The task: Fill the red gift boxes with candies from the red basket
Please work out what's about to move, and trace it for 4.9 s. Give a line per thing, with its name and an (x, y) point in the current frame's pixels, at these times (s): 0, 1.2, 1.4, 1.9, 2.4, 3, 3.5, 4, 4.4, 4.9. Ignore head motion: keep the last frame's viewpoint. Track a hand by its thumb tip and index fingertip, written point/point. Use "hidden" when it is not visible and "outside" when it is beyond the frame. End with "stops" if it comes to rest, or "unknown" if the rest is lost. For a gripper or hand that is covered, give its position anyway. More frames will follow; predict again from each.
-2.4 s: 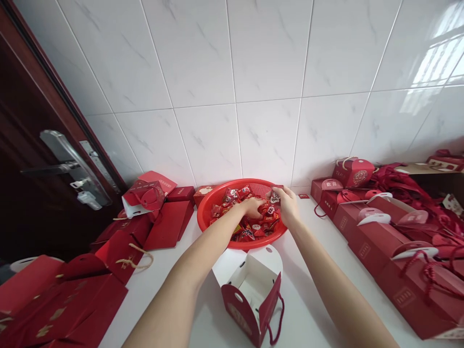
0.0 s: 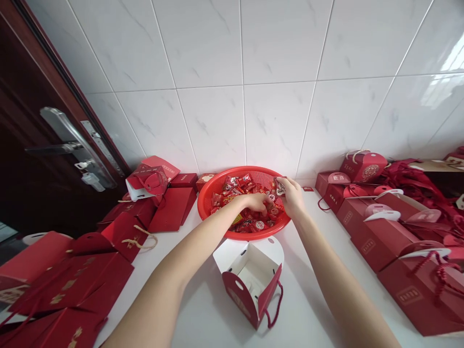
bunch of dark red wrapped candies: (280, 188) (281, 188) (283, 185) (280, 188) (270, 194) (262, 195) (283, 181) (333, 167) (367, 158) (373, 162)
left hand: (263, 216)/(274, 212) (276, 223)/(274, 221) (268, 219)/(268, 219) (244, 201)/(242, 204) (252, 197)/(243, 208) (253, 189)/(251, 178) (253, 205)/(256, 201) (260, 224)/(267, 224) (262, 228)/(270, 221) (266, 215)/(271, 212)
right hand: (275, 178)/(277, 182) (275, 176)/(276, 182) (276, 175)/(276, 180) (271, 177)/(272, 182) (264, 183)/(266, 189) (256, 184)/(256, 188) (276, 178)/(275, 183) (315, 162)/(308, 166) (343, 156)/(333, 161) (345, 158)/(337, 164)

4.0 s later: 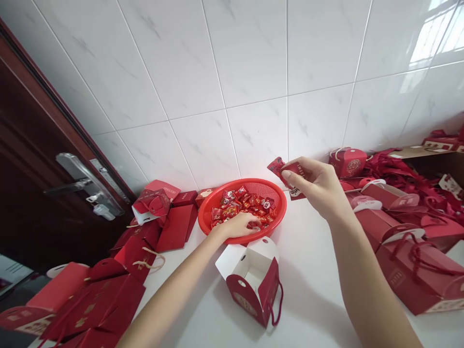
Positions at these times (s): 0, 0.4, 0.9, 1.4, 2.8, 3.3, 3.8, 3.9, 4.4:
red gift box with cord handles: (253, 282) (253, 282) (253, 282) (253, 282) (254, 288) (254, 291) (264, 296) (269, 294) (274, 288)
bunch of dark red wrapped candies: (289, 177) (305, 169) (309, 172) (284, 187) (239, 258) (237, 261) (249, 299) stops
left hand: (257, 231)/(263, 229) (260, 234)/(268, 227) (262, 221)/(267, 217) (244, 204)/(250, 194) (229, 310)/(234, 269) (228, 319)/(240, 269) (237, 321)/(251, 270) (243, 321)/(257, 270) (249, 302)/(266, 259)
right hand: (283, 172)/(280, 175) (300, 165)/(296, 169) (301, 167)/(299, 171) (279, 183)/(280, 189) (242, 266)/(247, 270) (238, 265)/(241, 271) (252, 254)/(252, 261) (258, 250)/(257, 253) (296, 289)/(285, 262)

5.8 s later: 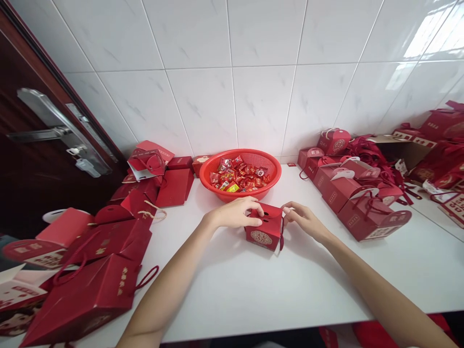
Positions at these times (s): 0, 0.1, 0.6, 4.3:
left hand: (263, 223)/(262, 219) (263, 223)/(262, 220) (266, 228)/(264, 215) (121, 148)/(120, 145)
right hand: (282, 207)/(280, 214) (281, 211)/(278, 211) (290, 213)/(281, 201) (342, 190)/(340, 192)

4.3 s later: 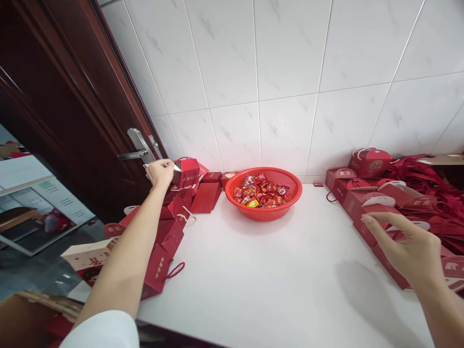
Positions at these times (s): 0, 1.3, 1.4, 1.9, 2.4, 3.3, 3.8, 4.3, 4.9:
red gift box with cord handles: (185, 174) (272, 253) (271, 256) (276, 252) (277, 249) (271, 237) stops
right hand: (366, 217)/(367, 220) (283, 256)/(285, 255) (287, 261)/(287, 265) (282, 258)/(283, 226) (285, 244)/(283, 220) (281, 221)/(287, 208) (282, 181)/(279, 183) (271, 190)/(272, 189) (273, 180)/(273, 177)

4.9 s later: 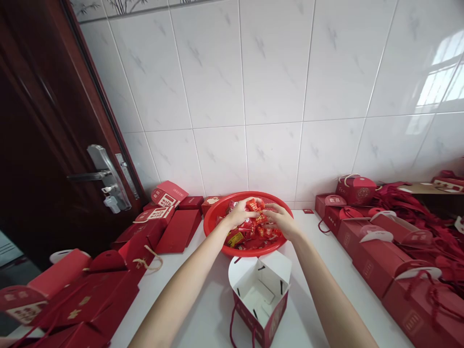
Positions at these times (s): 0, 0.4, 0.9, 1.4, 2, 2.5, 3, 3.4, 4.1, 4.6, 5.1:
bunch of red and gold wrapped candies: hidden hidden hidden hidden hidden (261, 203) (266, 212) (275, 213) (278, 212) (277, 212) (273, 214)
left hand: (262, 215)/(263, 202) (258, 213)/(261, 198) (253, 212)/(260, 203) (233, 209)/(237, 206) (242, 216)/(241, 215) (261, 207)/(261, 205) (266, 216)/(262, 216) (250, 237)/(252, 223) (255, 209)/(249, 205) (254, 208)/(250, 204) (252, 206)/(248, 200)
right hand: (262, 211)/(263, 207) (262, 219)/(263, 210) (262, 219)/(262, 212) (263, 216)/(265, 206) (263, 212)/(262, 210) (262, 208)/(264, 208) (262, 210)/(267, 212) (273, 201)/(277, 206) stops

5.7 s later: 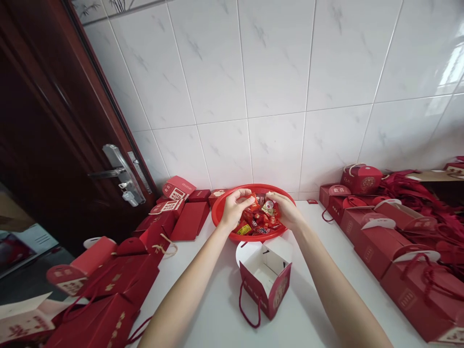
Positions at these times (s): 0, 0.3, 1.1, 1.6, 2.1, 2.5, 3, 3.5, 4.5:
red gift box with cord handles: (265, 279) (265, 279) (265, 279) (266, 285) (270, 291) (269, 300) (275, 307) (274, 293) (267, 287)
bunch of red and gold wrapped candies: (269, 207) (273, 219) (267, 232) (262, 291) (262, 291) hidden hidden hidden hidden
orange-red wrapped candy: (250, 202) (246, 226) (250, 296) (250, 296) (250, 296) hidden hidden hidden hidden
left hand: (255, 199)/(250, 195) (258, 224)/(255, 214) (256, 252)/(258, 245) (249, 291)/(253, 263) (255, 302)/(249, 276) (249, 287)/(266, 245) (269, 273)/(259, 286) (263, 291)/(266, 272) (260, 250)/(269, 231)
right hand: (265, 192)/(268, 198) (266, 202)/(269, 206) (259, 224)/(269, 226) (260, 249)/(266, 249) (288, 286)/(290, 253) (284, 322)/(271, 284) (286, 284)/(277, 284) (287, 270)/(287, 276) (268, 253)/(277, 254)

